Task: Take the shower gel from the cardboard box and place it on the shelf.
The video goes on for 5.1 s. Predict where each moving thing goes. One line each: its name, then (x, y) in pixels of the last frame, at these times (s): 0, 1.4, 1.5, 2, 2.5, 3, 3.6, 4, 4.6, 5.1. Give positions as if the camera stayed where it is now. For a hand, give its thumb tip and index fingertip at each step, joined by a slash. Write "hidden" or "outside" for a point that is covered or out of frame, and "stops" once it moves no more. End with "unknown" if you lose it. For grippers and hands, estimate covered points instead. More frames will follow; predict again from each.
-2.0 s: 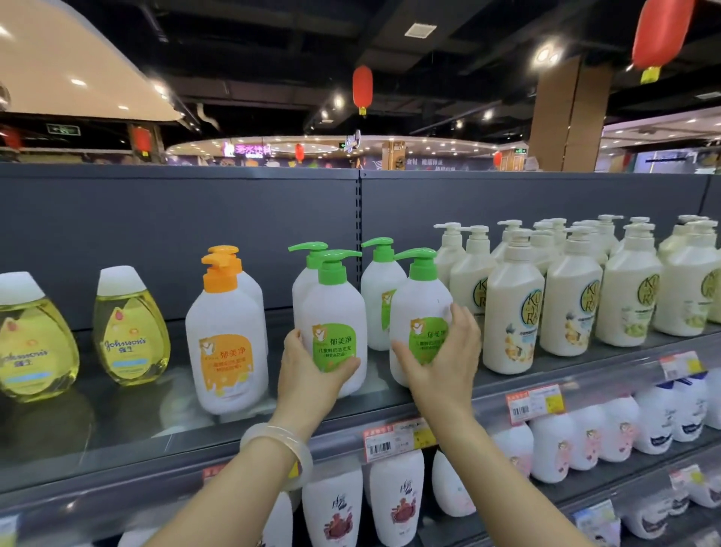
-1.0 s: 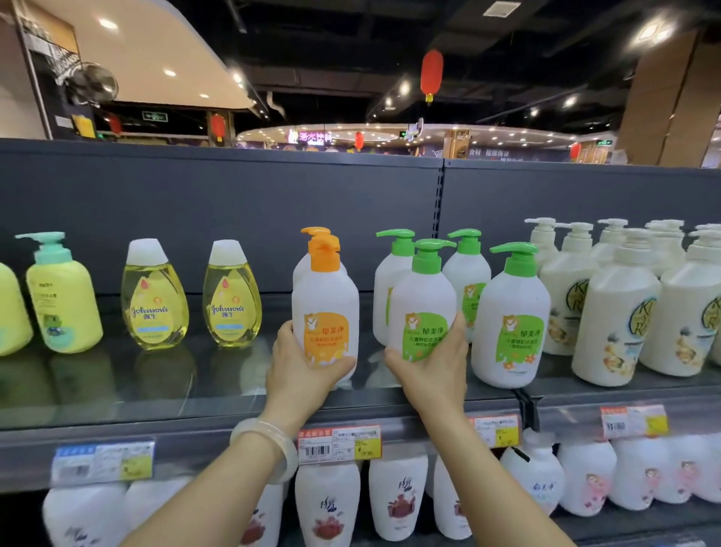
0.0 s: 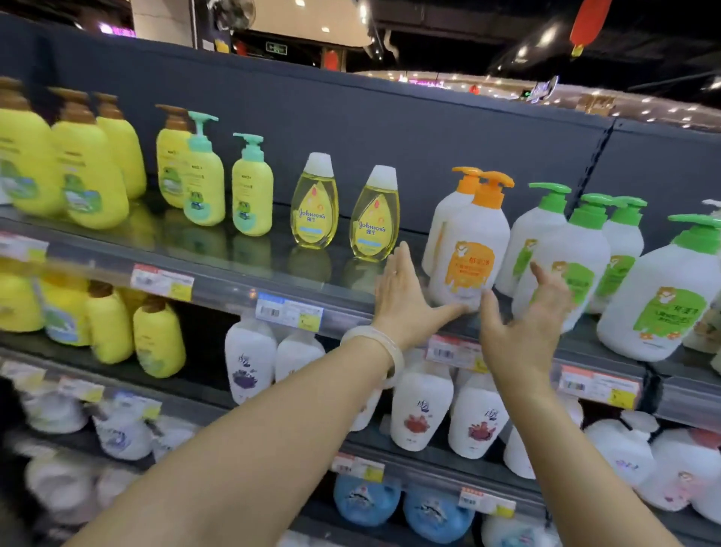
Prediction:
yellow frog bottle with teal pump: hidden outside outside outside outside outside outside (12, 545) outside (106, 248)
left hand: (469, 304)/(402, 241) outside outside outside outside outside outside outside outside outside
right hand: (487, 289)/(533, 262) outside outside outside outside outside outside outside/(51, 527) outside (57, 256)/(135, 222)

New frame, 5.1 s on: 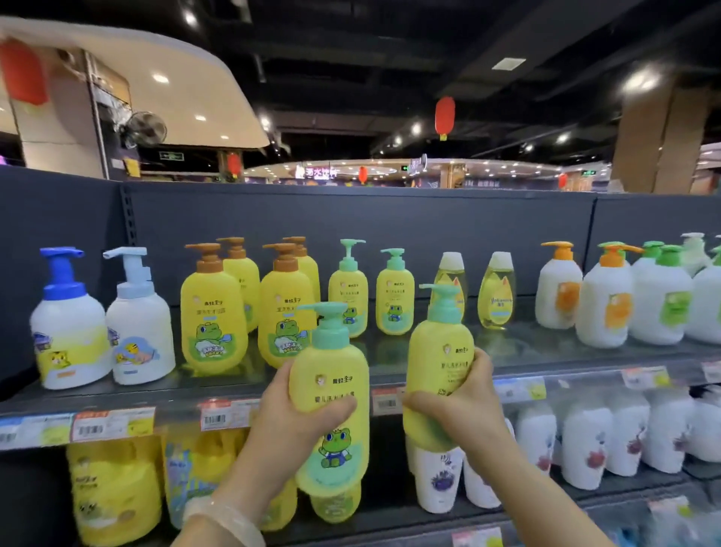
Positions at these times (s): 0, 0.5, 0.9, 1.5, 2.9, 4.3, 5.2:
yellow frog bottle with teal pump: (330, 408) (404, 351) (383, 339) (365, 313) (359, 309) (361, 316) (361, 316)
yellow frog bottle with teal pump: (439, 374) (440, 304) (416, 311) stops
left hand: (352, 404)/(331, 369) (428, 346)/(394, 322) (406, 334)/(374, 314) (383, 313)/(362, 295) (390, 338)/(335, 297) outside outside
right hand: (405, 395)/(452, 344) (414, 319)/(448, 281) (392, 334)/(426, 295) (399, 351)/(429, 304) (392, 341)/(437, 298) (308, 533)/(301, 492) outside

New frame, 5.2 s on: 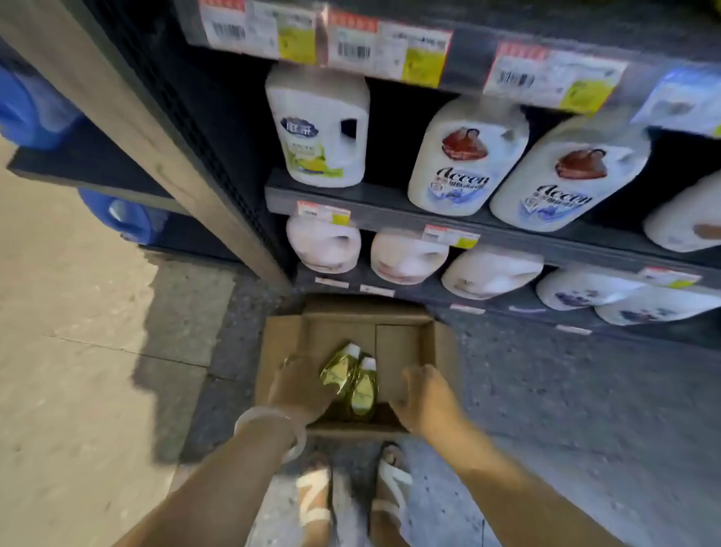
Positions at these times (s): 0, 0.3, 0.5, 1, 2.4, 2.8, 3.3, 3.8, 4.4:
clear yellow Johnson's bottle: (364, 388) (364, 388) (362, 381) (374, 373) hidden hidden hidden hidden hidden
left hand: (332, 378)/(313, 358) (342, 387)/(330, 364) (345, 387)/(323, 358) (354, 381)/(323, 353) unknown
right hand: (392, 399)/(401, 384) (363, 402)/(371, 388) (347, 397)/(374, 375) (351, 384)/(391, 366) unknown

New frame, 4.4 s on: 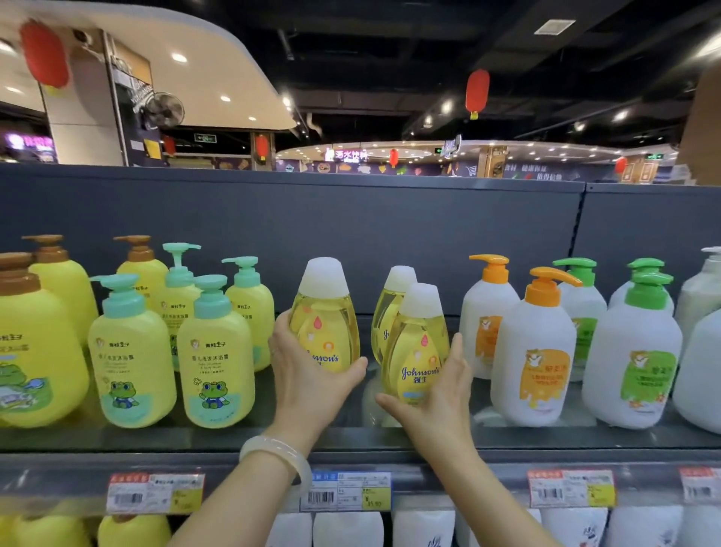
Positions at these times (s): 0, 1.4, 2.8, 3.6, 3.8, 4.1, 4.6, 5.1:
yellow frog bottle with teal pump: (131, 360) (131, 360) (131, 360) (142, 353) (143, 352) (137, 357) (132, 362) (132, 362)
yellow frog bottle with teal pump: (215, 361) (215, 361) (225, 355) (228, 360) (230, 360) (230, 360) (223, 364) (223, 364)
clear yellow Johnson's bottle: (323, 327) (326, 352) stops
left hand: (368, 362)/(297, 305) (364, 393)/(295, 353) (228, 384)/(190, 372) (179, 394)/(106, 371) (178, 394)/(107, 374) (176, 400)/(86, 368) (154, 405)/(113, 359) (373, 378)/(276, 333)
right hand: (374, 395)/(456, 326) (375, 385)/(459, 329) (213, 386)/(235, 370) (197, 407)/(246, 365) (200, 408)/(249, 365) (196, 416)/(253, 357) (288, 421)/(328, 373) (371, 391)/(460, 333)

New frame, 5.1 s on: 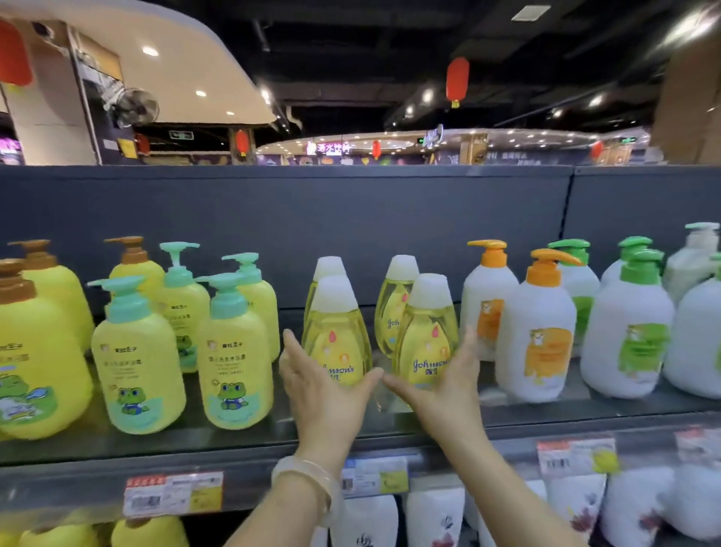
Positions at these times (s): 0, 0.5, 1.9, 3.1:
clear yellow Johnson's bottle: (336, 341) (336, 341) (402, 364) (402, 364)
white bottle with orange pump: (536, 334) (536, 334) (505, 339) (490, 339)
white bottle with green pump: (626, 333) (626, 333) (617, 328) (604, 337)
left hand: (384, 366)/(284, 328) (380, 370)/(305, 327) (576, 398)/(516, 351) (555, 395)/(516, 358)
right hand: (382, 378)/(465, 317) (387, 370)/(467, 318) (576, 359)/(653, 325) (668, 365)/outside

